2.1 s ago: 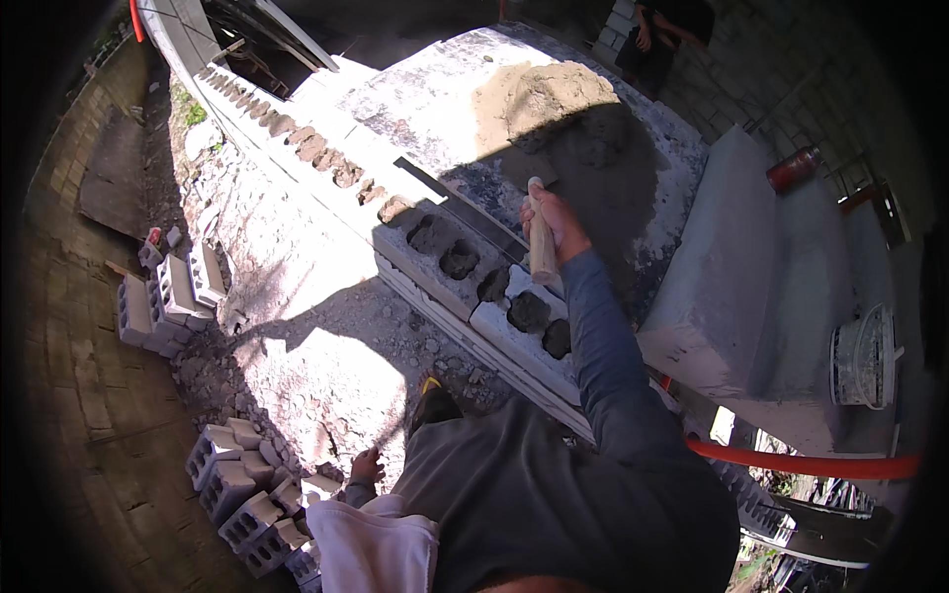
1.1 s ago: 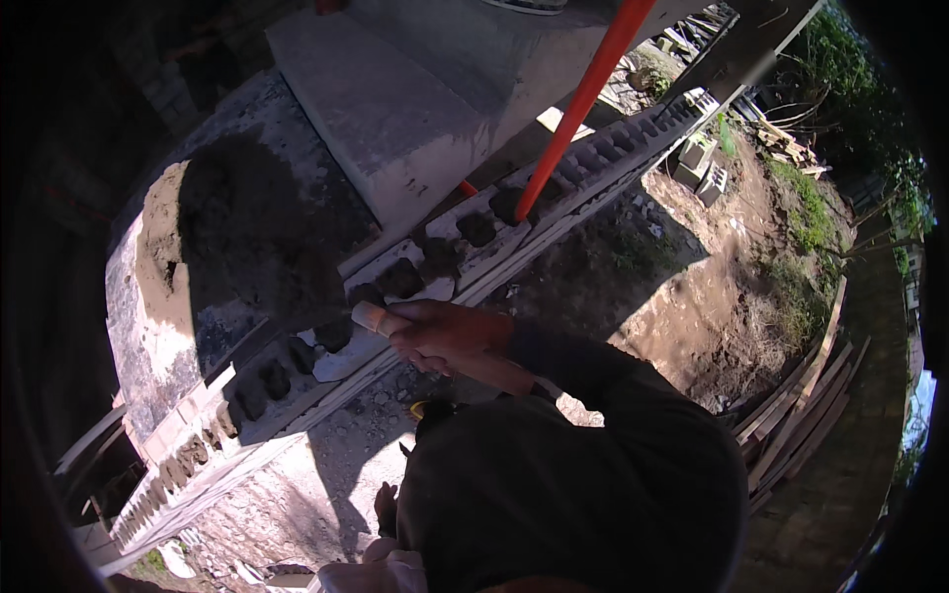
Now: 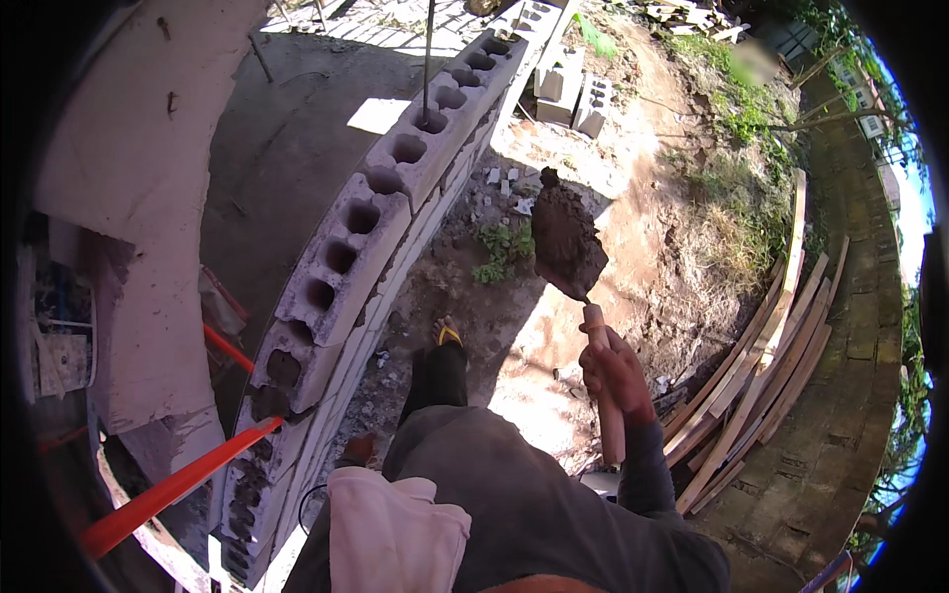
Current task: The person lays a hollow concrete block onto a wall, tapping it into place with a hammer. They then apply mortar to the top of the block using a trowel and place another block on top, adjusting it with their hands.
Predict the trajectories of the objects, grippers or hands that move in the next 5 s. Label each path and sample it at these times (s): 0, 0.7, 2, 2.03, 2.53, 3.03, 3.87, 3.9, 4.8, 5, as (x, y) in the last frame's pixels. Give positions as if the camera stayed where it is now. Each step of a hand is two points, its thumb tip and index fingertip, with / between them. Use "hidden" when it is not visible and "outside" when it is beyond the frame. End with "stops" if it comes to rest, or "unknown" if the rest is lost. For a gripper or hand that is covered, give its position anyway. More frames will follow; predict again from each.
trowel with wooden handle: (590, 308) (540, 64) (545, 127) (539, 140) (374, 218) (377, 203) (383, 198) stops
gray three-hole concrete block: (480, 62) (480, 62) (480, 62) (480, 62) (480, 62) (480, 62) (480, 62) (480, 62) (494, 77) (493, 75)
left hand: (376, 437)/(378, 436) (409, 377)/(409, 383) (472, 358)/(474, 367) (477, 359)/(479, 369) (516, 401)/(519, 409) (523, 396)/(523, 401) (474, 135)/(464, 144) (478, 122)/(467, 131) (477, 106)/(459, 119) (478, 102)/(465, 116)
right hand: (596, 346)/(585, 331) (550, 69)/(548, 80) (578, 153)/(553, 136) (574, 156)/(548, 143) (403, 204)/(383, 200) (405, 192)/(393, 192) (527, 88)/(528, 89) (527, 82)/(527, 82) (560, 70)/(554, 71) (543, 51)/(536, 49)

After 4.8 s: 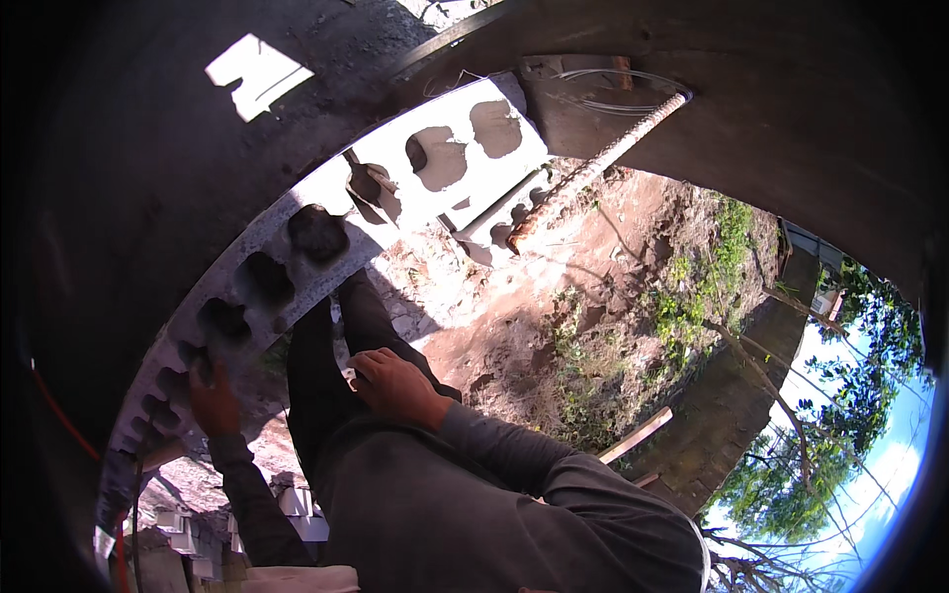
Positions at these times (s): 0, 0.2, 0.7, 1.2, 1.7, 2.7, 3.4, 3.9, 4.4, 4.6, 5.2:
gray three-hole concrete block: (267, 282) (264, 282) (274, 275) (284, 281) (280, 283) (285, 299) (290, 287) (293, 279) (292, 279) (296, 271) (302, 267)
left hand: (217, 362)/(199, 357) (218, 356)/(207, 349) (224, 335)/(216, 336) (234, 334)/(222, 340) (232, 336)/(222, 344) (237, 358)/(233, 375) (237, 344)/(232, 359) (235, 337)/(229, 354) (236, 337)/(232, 350) stops
right hand: (357, 384)/(353, 361) (342, 349)/(340, 320) (355, 218)/(371, 195) (354, 220)/(376, 211) (351, 224)/(369, 214) (357, 238)/(386, 227) (368, 226)/(366, 225) (387, 215)/(369, 215) (381, 213)/(365, 215) (363, 216)/(375, 210) (361, 209)/(398, 192)

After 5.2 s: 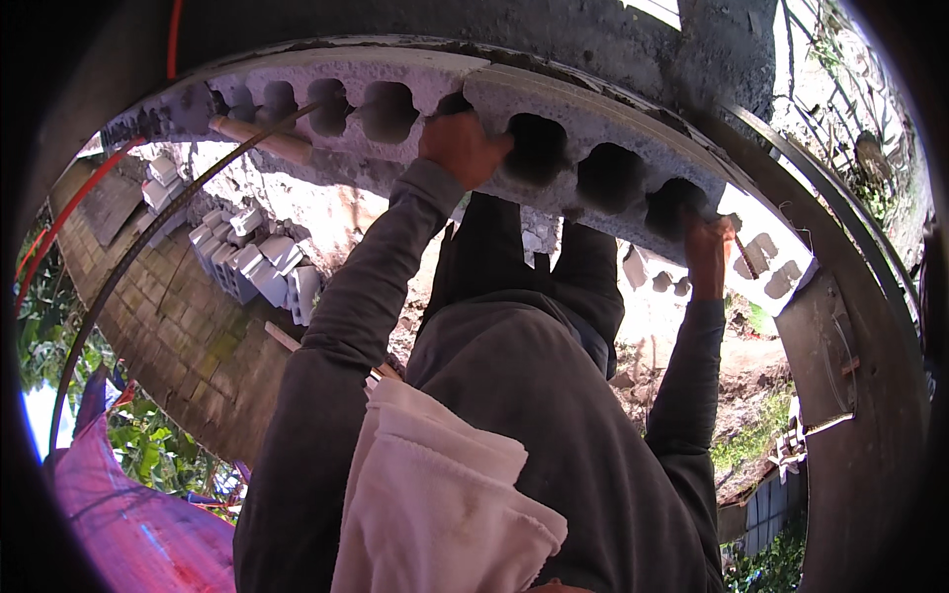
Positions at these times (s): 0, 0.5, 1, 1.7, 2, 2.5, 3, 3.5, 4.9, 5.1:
gray three-hole concrete block: (609, 176) (609, 174) (594, 164) (592, 160) (596, 163) (602, 153) (611, 143) (612, 146) (599, 165) (598, 163)
left hand: (509, 142)/(475, 143) (507, 140)/(473, 137) (484, 138)/(489, 130) (494, 130)/(467, 124) (507, 134)/(469, 128) (509, 127)/(471, 122) (516, 116)/(483, 104) (513, 115)/(483, 104) (519, 121)/(485, 114) (515, 122)/(482, 114)
right hand: (684, 205)/(705, 224) (681, 206)/(688, 214) (680, 214)/(671, 192) (674, 203)/(666, 189) (675, 203)/(669, 193) (678, 189)/(689, 203) (681, 180)/(682, 184) (685, 183)/(689, 193) (548, 85)/(557, 116) (543, 93)/(547, 117)

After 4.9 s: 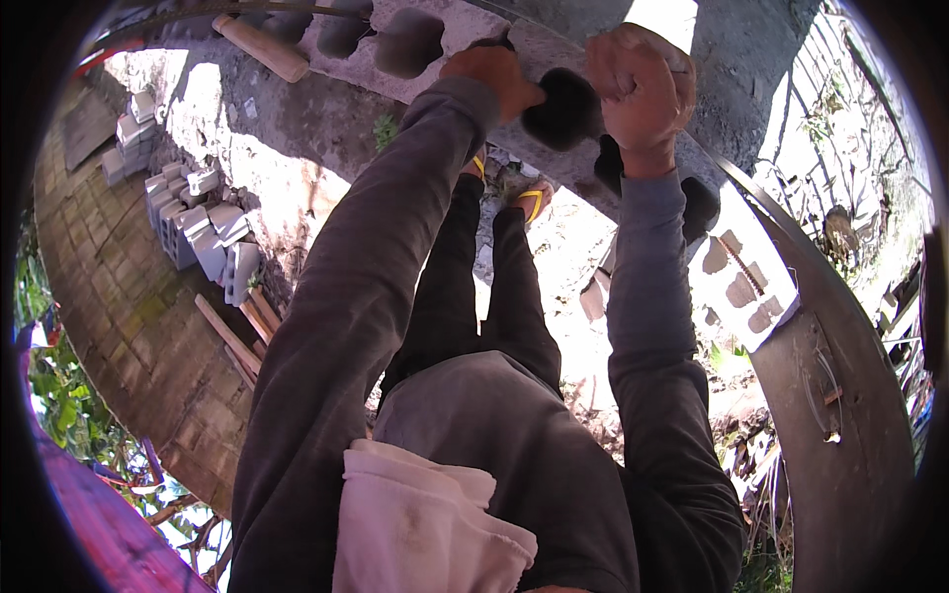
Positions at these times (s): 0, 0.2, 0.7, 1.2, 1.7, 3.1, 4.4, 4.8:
gray three-hole concrete block: (611, 160) (610, 158) (610, 154) (606, 151) (621, 162) (628, 171) (590, 150) (589, 150)
left hand: (541, 95)/(502, 84) (536, 96)/(500, 82) (518, 91)/(485, 73) (492, 98)/(474, 88) (522, 104)/(484, 86) (537, 113)/(500, 106) (501, 96)/(492, 84) (492, 94)/(502, 86)
right hand: (610, 41)/(609, 73) (603, 47)/(596, 76) (579, 76)/(587, 95) (668, 210)/(667, 238) (669, 214)/(666, 239) (683, 214)/(675, 233) (786, 345)/(805, 337) (803, 329)/(811, 314)

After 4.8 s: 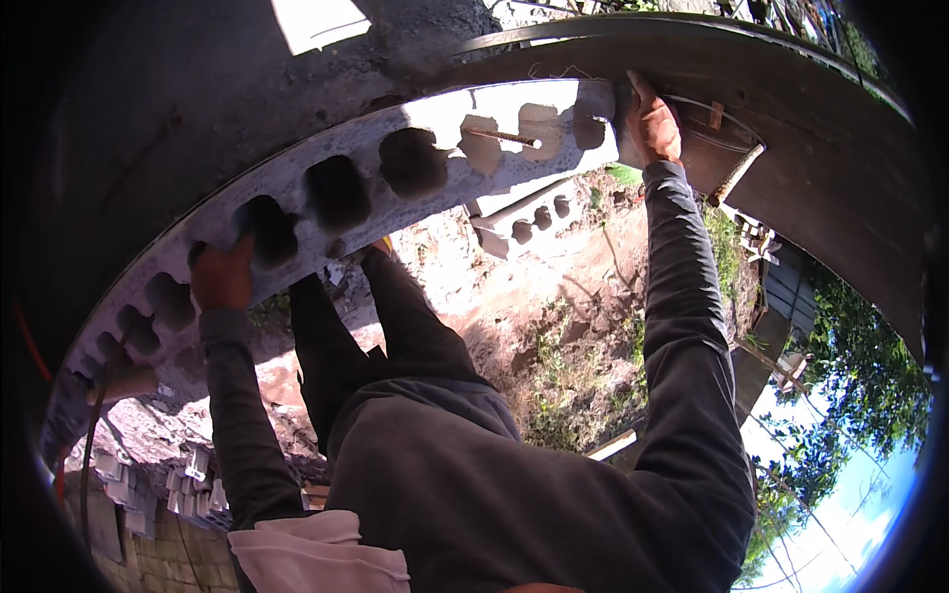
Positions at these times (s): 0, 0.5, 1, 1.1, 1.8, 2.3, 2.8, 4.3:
gray three-hole concrete block: (337, 193) (333, 196) (339, 206) (342, 207) (315, 256) (307, 275) (310, 281) (327, 193)
left hand: (245, 249)/(244, 235) (249, 242)/(228, 241) (252, 247)/(238, 250) (255, 246)/(238, 251) (236, 287)/(235, 270) (229, 292)/(231, 275) (224, 303)/(227, 281) (353, 93)/(349, 56)
right hand: (637, 93)/(630, 73) (637, 93)/(630, 75) (636, 98)/(631, 82) (637, 96)/(631, 79) (633, 105)/(637, 79) (636, 108)/(633, 87) (608, 131)/(620, 106) (531, 142)/(551, 132)

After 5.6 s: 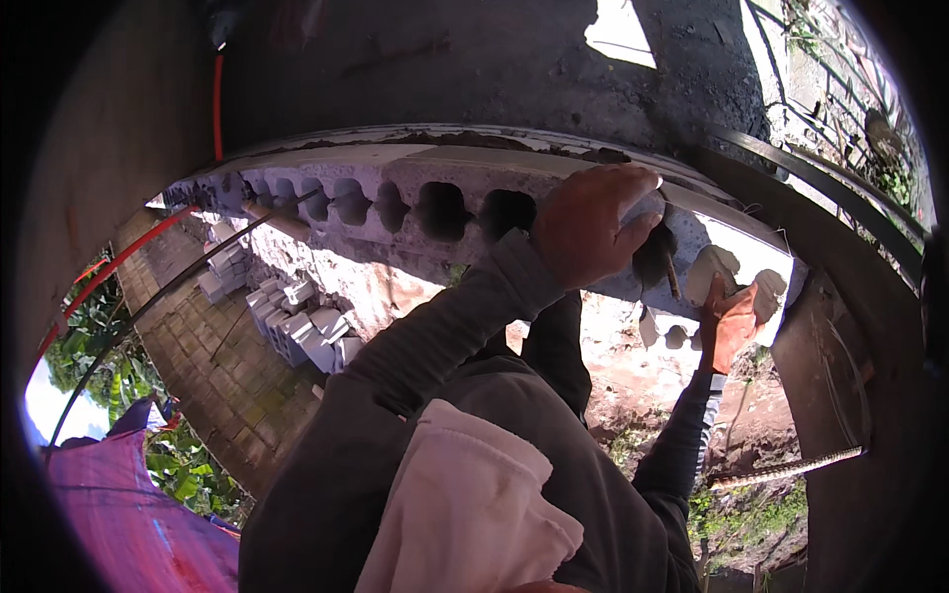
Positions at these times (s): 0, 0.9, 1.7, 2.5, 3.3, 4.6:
gray three-hole concrete block: (507, 213) (517, 211) (536, 220) (528, 231) (553, 216) (551, 204)
left hand: (651, 224)/(652, 183) (436, 203)/(402, 187) (448, 199)/(421, 192) (446, 203)/(418, 192) (453, 207)/(424, 195) (453, 204)/(428, 192)
right hand: (719, 275)/(755, 282) (673, 316)/(687, 308) (498, 176)/(515, 191) (461, 197)/(483, 207) (396, 232)/(415, 232) (609, 261)/(641, 258)

